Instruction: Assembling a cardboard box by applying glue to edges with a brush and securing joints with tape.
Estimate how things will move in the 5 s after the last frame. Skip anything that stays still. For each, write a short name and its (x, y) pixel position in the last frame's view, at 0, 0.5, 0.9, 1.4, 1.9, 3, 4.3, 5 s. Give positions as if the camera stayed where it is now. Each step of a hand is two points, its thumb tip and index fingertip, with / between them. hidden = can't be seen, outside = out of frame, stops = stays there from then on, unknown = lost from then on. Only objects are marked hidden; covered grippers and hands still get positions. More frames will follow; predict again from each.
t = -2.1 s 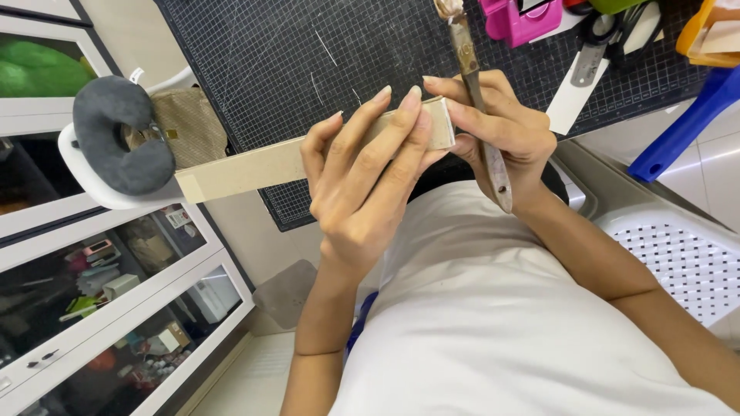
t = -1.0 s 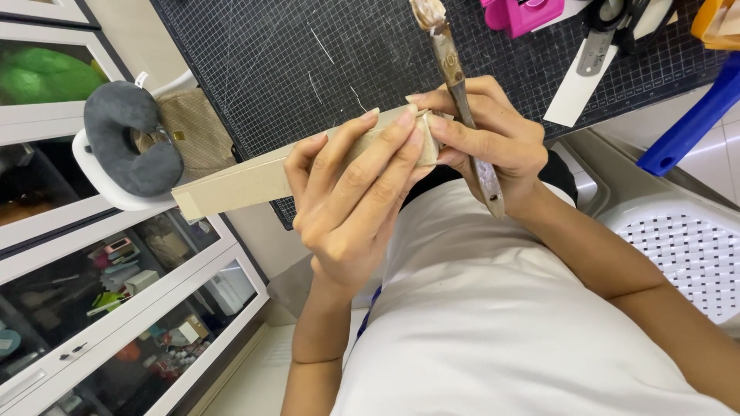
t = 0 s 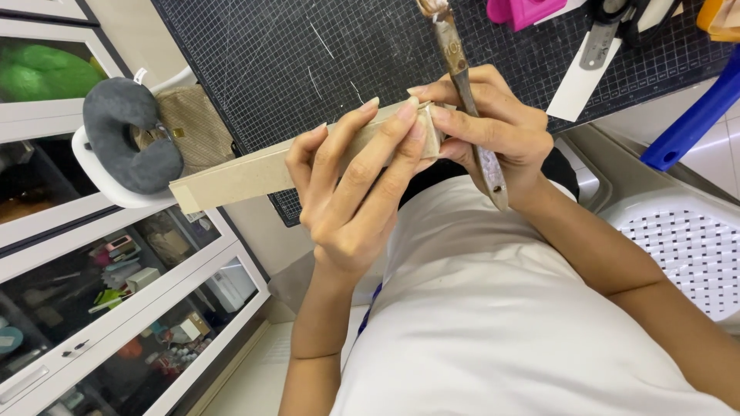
shallow cardboard box: (306, 161) (303, 156) (303, 153) (306, 155) (308, 155) (289, 166) stops
wooden glue brush: (466, 98) (579, 107) (588, 121) (592, 134) (598, 119) outside (635, 39) (635, 39)
strip of masking tape: hidden hidden hidden hidden hidden hidden (480, 67) (516, 169)
left hand: (418, 136)/(421, 128) (413, 120)/(422, 127) (418, 138)/(422, 126) (420, 136)/(423, 126) (423, 133)/(423, 124) (414, 137)/(415, 134) (407, 134)/(410, 133) (410, 146)/(412, 140)
right hand: (441, 154)/(430, 118) (696, 85)/(569, 78) (674, 123)/(567, 114) (678, 123)/(570, 127) (686, 112)/(577, 120) outside (441, 160)/(496, 71) (441, 168)/(519, 159)

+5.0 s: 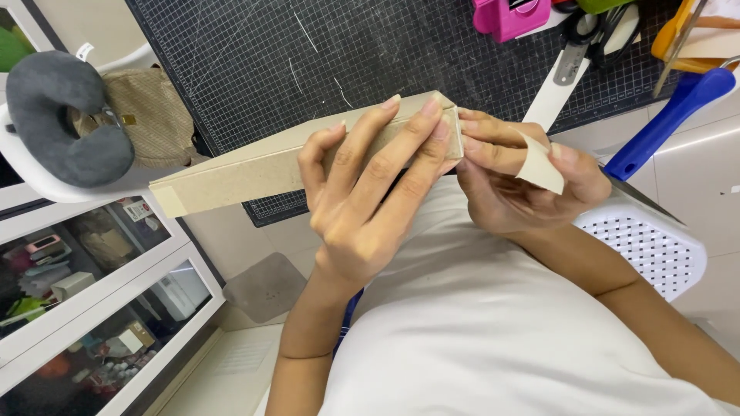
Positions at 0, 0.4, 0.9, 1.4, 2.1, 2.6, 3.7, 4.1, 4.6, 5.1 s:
shallow cardboard box: (308, 156) (310, 157) (309, 164) (299, 168) (290, 173) (287, 174) (292, 171) stops
strip of masking tape: (540, 165) (541, 164) (542, 121) (488, 148) (456, 149) stops
left hand: (442, 136)/(447, 129) (439, 137)/(448, 132) (438, 133)/(447, 134) (435, 155)/(438, 157) (413, 158)/(422, 189) (421, 153)/(434, 175) (432, 158)/(435, 169) (428, 162)/(433, 175) (421, 155)/(427, 180) (418, 157)/(426, 181)
right hand: (457, 163)/(550, 155) (464, 162)/(564, 154) (548, 119)/(562, 99) (492, 144)/(491, 49) (461, 149)/(462, 45) (460, 148)/(462, 42) (463, 152)/(460, 42) (463, 151)/(458, 44) (470, 145)/(487, 52) (467, 139)/(479, 47)

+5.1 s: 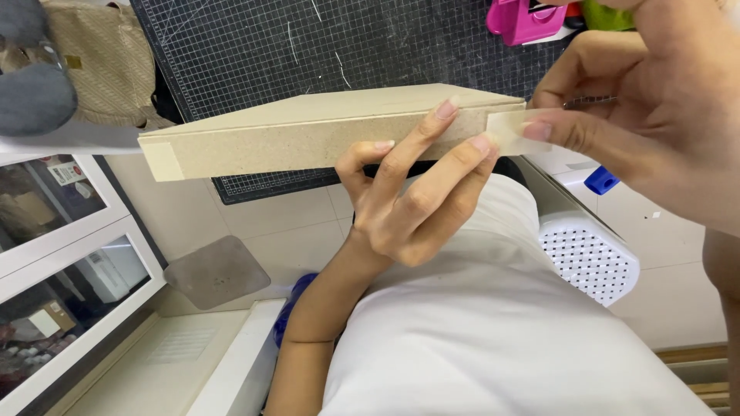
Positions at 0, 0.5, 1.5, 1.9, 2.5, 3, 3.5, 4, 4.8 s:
shallow cardboard box: (335, 133) (334, 134) (329, 138) (330, 145) (349, 145) (352, 136) (351, 140) (377, 92) (381, 125)
strip of masking tape: (517, 132) (520, 131) (511, 128) (517, 126) (523, 129) (523, 115) (519, 124) (577, 72) (573, 76)
left hand: (485, 137)/(486, 165) (488, 139)/(490, 159) (487, 137)/(457, 184) (490, 150)/(467, 178) (499, 156)/(464, 185) (486, 155)/(437, 181) (486, 156)/(444, 188) (528, 89)/(551, 68) (525, 104)/(543, 74)
right hand: (528, 127)/(566, 29) (533, 120)/(577, 18) (481, 118)/(494, 108) (492, 122)/(502, 59) (500, 106)/(484, 101) (491, 123)/(482, 100) (488, 96)/(485, 100) (525, 121)/(550, 52) (539, 96)/(548, 99)

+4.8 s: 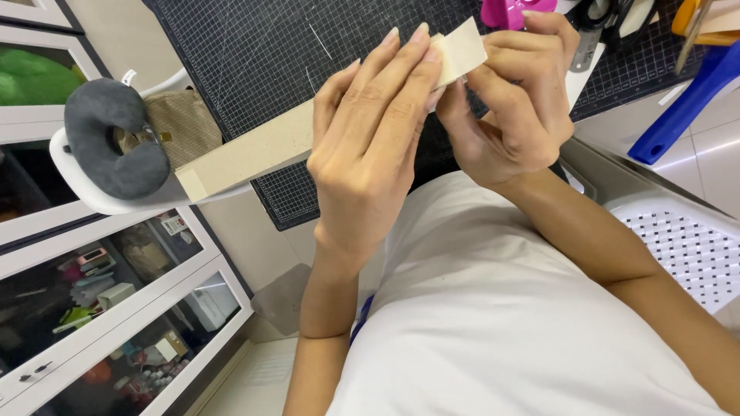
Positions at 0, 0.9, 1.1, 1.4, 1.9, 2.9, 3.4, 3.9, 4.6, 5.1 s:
shallow cardboard box: (314, 129) (313, 134) (312, 135) (314, 139) (316, 144) (312, 156) (323, 143) (321, 112) (325, 124) (325, 128)
strip of masking tape: (460, 52) (457, 54) (455, 52) (456, 57) (454, 63) (457, 76) (466, 67) (458, 28) (460, 45) (461, 52)
left hand: (426, 86)/(435, 57) (425, 91)/(432, 59) (425, 92)/(432, 61) (423, 97)/(432, 65) (425, 101)/(431, 70) (430, 106)/(431, 81) (438, 100)/(444, 77) (428, 65)/(438, 37) (429, 89)/(440, 55) (430, 90)/(443, 64)
right hand: (452, 76)/(466, 76) (440, 61)/(445, 44) (438, 62)/(442, 59) (441, 63)/(448, 69) (452, 81)/(455, 80) unknown

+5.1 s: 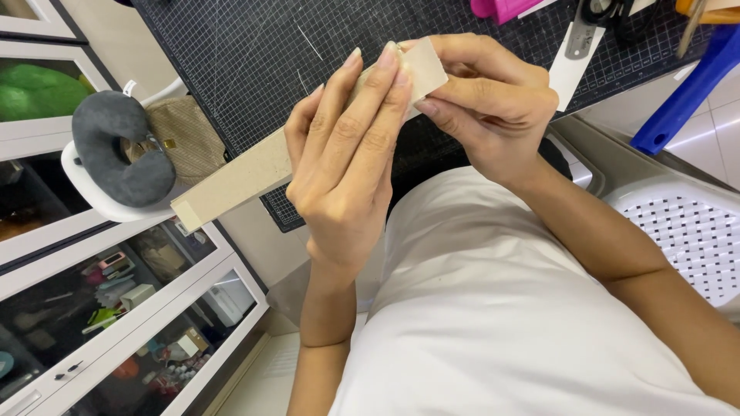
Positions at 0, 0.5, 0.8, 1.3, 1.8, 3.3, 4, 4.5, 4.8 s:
shallow cardboard box: (295, 150) (298, 154) (301, 161) (304, 179) (303, 184) (304, 181) (306, 177) stops
strip of masking tape: (423, 68) (425, 75) (432, 90) (427, 124) stops
left hand: (395, 108)/(406, 81) (396, 112)/(409, 84) (403, 112)/(419, 95) (417, 129)/(421, 124) (425, 146)/(422, 133) (417, 134)/(420, 124) (415, 133)/(420, 123) (414, 135)/(425, 133) (416, 132)/(430, 128)
right hand: (423, 99)/(416, 85) (421, 103)/(418, 91) (499, 63)/(443, 90) (431, 95)/(440, 135) (432, 103)/(437, 141) (432, 100)/(438, 137) (437, 99)/(436, 136) (438, 104)/(439, 102) (437, 100)/(411, 104)

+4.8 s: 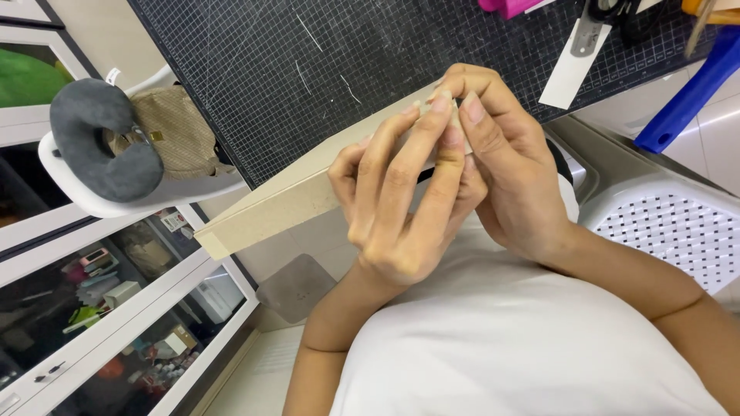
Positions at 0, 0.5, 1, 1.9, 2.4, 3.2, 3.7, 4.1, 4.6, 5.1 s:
strip of masking tape: (462, 129) (464, 129) (466, 131) (461, 113) (462, 115) (464, 108) (462, 111) (461, 102) (462, 108) (465, 109)
left hand: (449, 136)/(464, 132) (454, 133)/(465, 131) (459, 142)/(470, 137) (458, 135)/(462, 113) (455, 131)/(460, 114) (451, 126)/(458, 103) (456, 128)/(463, 104) (451, 127)/(460, 97) (456, 129)/(459, 104) (455, 131)/(464, 112)
right hand: (471, 103)/(439, 106) (467, 100)/(444, 107) (467, 94)/(448, 110) (453, 114)/(471, 93) (452, 114)/(466, 101) (467, 100)/(498, 78) (467, 105)/(468, 95) (462, 106)/(466, 86) (458, 110)/(469, 86) (467, 118)/(482, 126)

